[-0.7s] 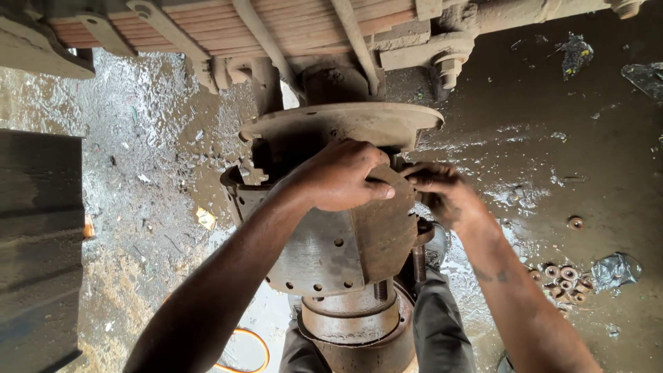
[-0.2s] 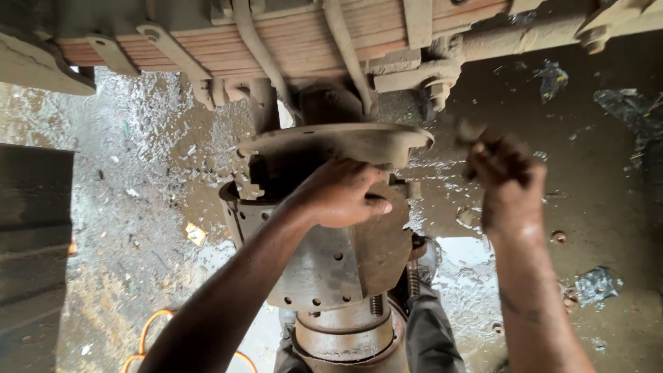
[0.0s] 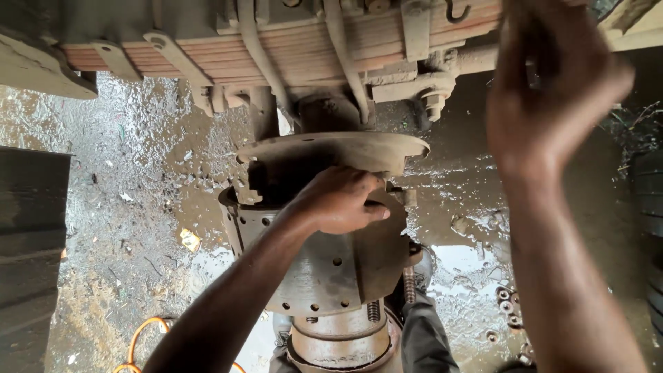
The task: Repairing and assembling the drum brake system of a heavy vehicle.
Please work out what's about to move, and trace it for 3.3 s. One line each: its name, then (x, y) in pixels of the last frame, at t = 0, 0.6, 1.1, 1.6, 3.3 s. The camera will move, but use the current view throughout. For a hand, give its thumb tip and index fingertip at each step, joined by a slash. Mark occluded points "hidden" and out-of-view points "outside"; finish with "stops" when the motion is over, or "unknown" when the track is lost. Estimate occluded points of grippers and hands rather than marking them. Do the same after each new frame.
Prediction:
curved metal brake shoe: (335, 259) (332, 257) (327, 254) (328, 237) (312, 246)
left hand: (385, 219)/(375, 195) (385, 215)/(371, 200) (382, 210)/(363, 202) (390, 187)/(373, 205) (337, 196)/(336, 202)
right hand: (515, 16)/(507, 39) outside (401, 190)/(387, 180) (419, 172)/(407, 176) unknown

